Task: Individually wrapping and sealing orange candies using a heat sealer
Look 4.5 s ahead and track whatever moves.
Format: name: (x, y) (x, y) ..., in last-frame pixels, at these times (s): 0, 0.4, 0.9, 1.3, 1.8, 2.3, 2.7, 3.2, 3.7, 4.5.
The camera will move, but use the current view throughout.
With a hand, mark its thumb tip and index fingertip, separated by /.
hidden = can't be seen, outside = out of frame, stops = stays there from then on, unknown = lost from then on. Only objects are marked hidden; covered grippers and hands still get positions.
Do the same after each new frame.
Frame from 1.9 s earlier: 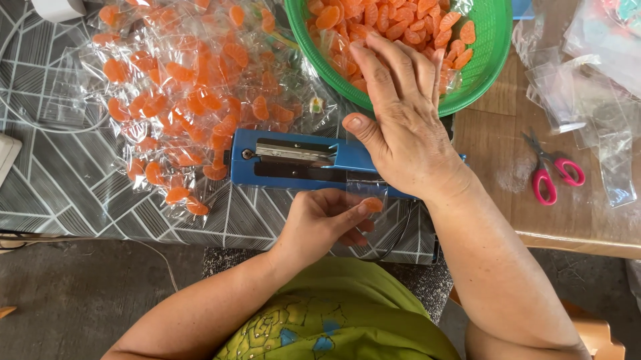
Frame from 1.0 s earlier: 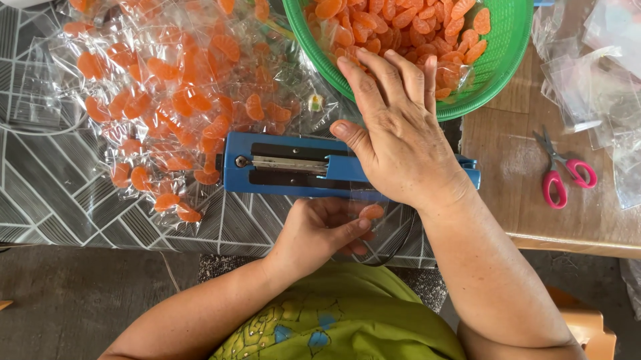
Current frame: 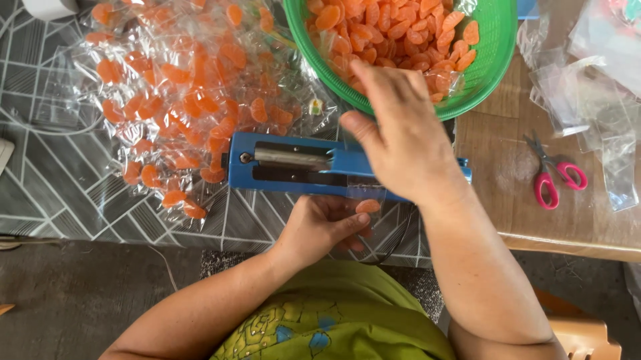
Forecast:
clear plastic wrapper: (366, 196) (367, 193) (360, 190) (359, 193) (358, 192) (373, 199) (374, 201) (362, 206) (360, 213) (359, 219)
orange candy slice: (368, 206) (368, 207) (365, 208) (368, 208) (372, 208) (376, 208) (373, 223) (360, 230) (356, 246) (357, 254)
left hand: (368, 217)/(373, 211) (364, 206)/(376, 209) (360, 207)/(375, 209) (362, 205)/(364, 225) (363, 209)/(372, 221) (372, 208)/(365, 219) (360, 222)/(363, 219) (355, 219)/(357, 219) (354, 216)/(353, 221) (337, 205)/(345, 216)
right hand: (343, 117)/(356, 63) (435, 211)/(434, 200) (380, 206)/(369, 171) (376, 201)/(353, 169) (379, 202)/(355, 166) (414, 216)/(405, 201) (391, 211)/(375, 207) (417, 216)/(414, 209) (358, 229)/(353, 239) (359, 236)/(353, 244)

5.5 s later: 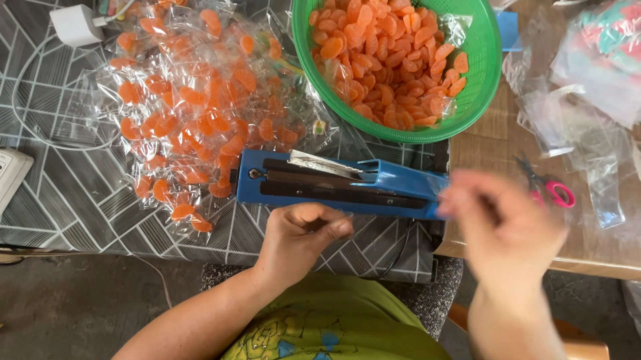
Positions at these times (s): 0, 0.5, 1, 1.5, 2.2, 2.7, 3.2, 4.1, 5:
clear plastic wrapper: (333, 222) (335, 237) (342, 231) (348, 240) (357, 255) (351, 224) (346, 218) (357, 231) (357, 232)
orange candy slice: hidden hidden (434, 81) (376, 236) (359, 248) (346, 218) (350, 213) (356, 205) (357, 206)
left hand: (347, 227)/(349, 226) (351, 236)/(341, 239) (351, 234)/(351, 213) (361, 245)/(359, 226) (373, 269)/(374, 240) (355, 234)/(350, 239) (351, 233)/(357, 232) (356, 226)/(360, 230) (361, 245)/(363, 240)
right hand: (460, 180)/(455, 179) (456, 96)/(449, 97) (429, 82)/(432, 81) (379, 238)/(385, 235) (379, 250)/(375, 245) (380, 241)/(385, 236) (336, 270)/(345, 185) (365, 145)/(372, 69) (341, 142)/(349, 91)

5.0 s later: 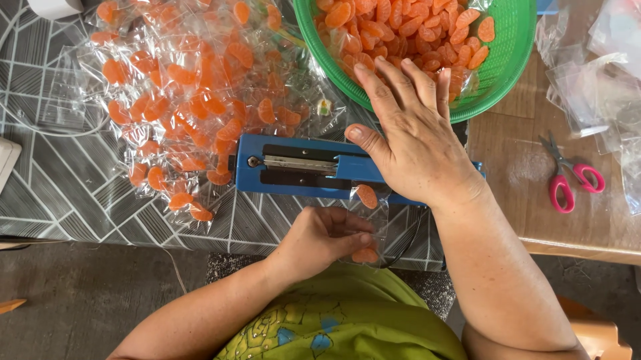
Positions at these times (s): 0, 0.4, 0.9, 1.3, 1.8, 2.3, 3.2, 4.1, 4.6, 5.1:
clear plastic wrapper: (367, 224) (367, 223) (366, 224) (367, 222) (369, 221) (365, 226) (364, 231) (381, 209) (366, 224) (369, 218)
orange candy slice: (367, 196) (366, 196) (366, 196) (366, 195) (367, 195) (366, 197) (363, 199) (382, 203) (366, 211) (372, 209)
left hand: (370, 239)/(373, 232) (372, 238)/(375, 232) (373, 237)/(375, 232) (373, 238)/(377, 231) (374, 235)/(374, 229) (365, 217)/(374, 222) (365, 218)/(378, 226) (372, 226)/(376, 197) (373, 247)/(379, 208) (358, 245)/(350, 206)
right hand: (350, 129)/(359, 68) (350, 129)/(359, 70) (347, 128)/(360, 69) (348, 127)/(363, 67) (424, 112)/(428, 73) (402, 211)/(382, 176) (380, 203)/(355, 172) (416, 208)/(390, 181) (381, 225)/(371, 214) (383, 217)/(383, 211)

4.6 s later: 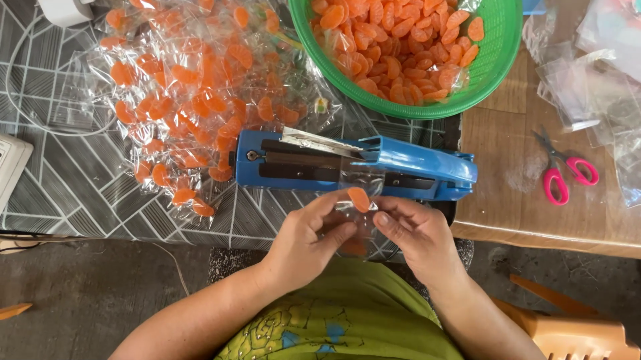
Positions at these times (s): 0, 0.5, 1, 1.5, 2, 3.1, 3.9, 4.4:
clear plastic wrapper: (359, 212) (362, 207) (359, 206) (367, 205) (366, 183) (374, 199) stops
orange candy slice: (352, 247) (348, 244) (348, 236) (371, 236) (375, 205) (378, 207) (376, 204) (374, 202)
orange candy slice: (359, 199) (365, 198) (360, 198) (362, 176) (353, 140) hidden hidden hidden
left hand: (366, 233)/(371, 195) (352, 232)/(343, 195) (353, 225)/(353, 213) (368, 229)/(366, 223) (369, 210)/(365, 219) (377, 211)/(387, 204) (378, 224)/(384, 207) (375, 220)/(383, 203)
right hand: (374, 213)/(365, 203) (376, 206)/(377, 201) (375, 207)/(372, 204) (379, 186)/(372, 191) (461, 111)/(446, 97) (321, 125)/(329, 63) (318, 125)/(340, 44) (318, 125)/(342, 44)

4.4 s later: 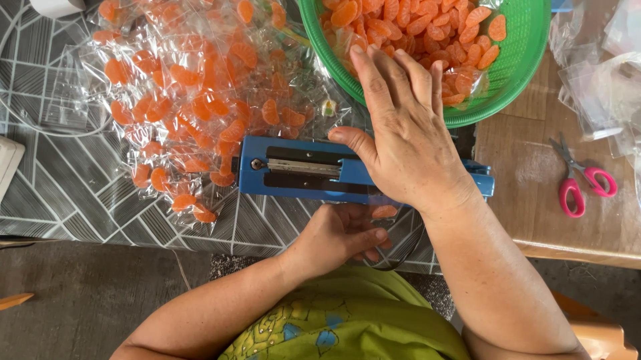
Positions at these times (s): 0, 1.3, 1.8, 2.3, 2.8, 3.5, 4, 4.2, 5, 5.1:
clear plastic wrapper: (384, 207) (383, 195) (381, 194) (388, 203) (391, 202) (393, 203) (391, 202) (391, 201) stops
left hand: (384, 233)/(392, 213) (376, 222)/(389, 219) (375, 233)/(388, 215) (383, 230)/(375, 194) (346, 156)/(339, 167) (367, 180)/(375, 128) (368, 177)/(367, 128) (364, 179)/(366, 133) (373, 174)/(378, 153) (383, 187)/(368, 185)
right hand: (329, 136)/(359, 50) (395, 218)/(378, 179) (409, 214)/(393, 181) (430, 223)/(412, 182) (431, 237)/(433, 228) (422, 223)/(417, 199) (424, 219)/(422, 201) (409, 227)/(405, 217) (403, 229)/(392, 221) (408, 229)/(401, 217)

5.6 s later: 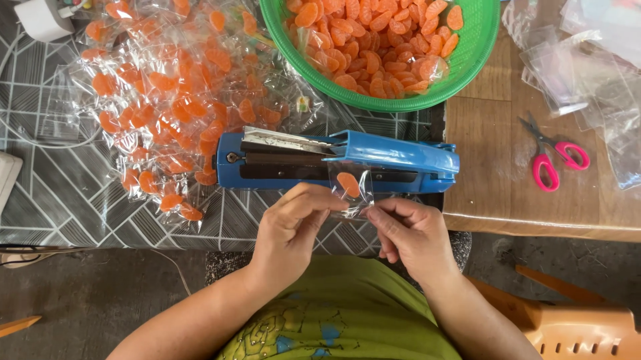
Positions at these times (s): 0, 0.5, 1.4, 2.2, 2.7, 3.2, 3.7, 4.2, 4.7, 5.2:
pink-handled scissors: (550, 152) (546, 158) (427, 296) (395, 276) (385, 273) (387, 283) (566, 171) (525, 150) stops
clear plastic wrapper: (351, 192) (341, 202) (344, 214) (354, 221) (357, 227) (349, 234) hidden hidden hidden hidden
orange candy slice: (348, 184) (337, 202) (341, 206) (352, 214) (356, 220) (347, 232) hidden hidden hidden hidden
left hand: (333, 208)/(347, 209) (328, 240)/(339, 219) (327, 248)/(342, 220) (336, 254)/(354, 229) (339, 262)/(357, 233) (327, 276)/(350, 245) (145, 139)/(124, 104) (193, 181)/(208, 171) (326, 243)/(298, 245) (343, 243)/(346, 229)
right hand: (373, 214)/(365, 214) (555, 161)/(560, 147) (428, 327)/(406, 279) (388, 304)/(382, 271) (375, 297)/(373, 263) (379, 308)/(377, 285) (548, 182)/(567, 160) (535, 158)/(543, 163) (581, 105)/(587, 86) (562, 66)/(583, 53)

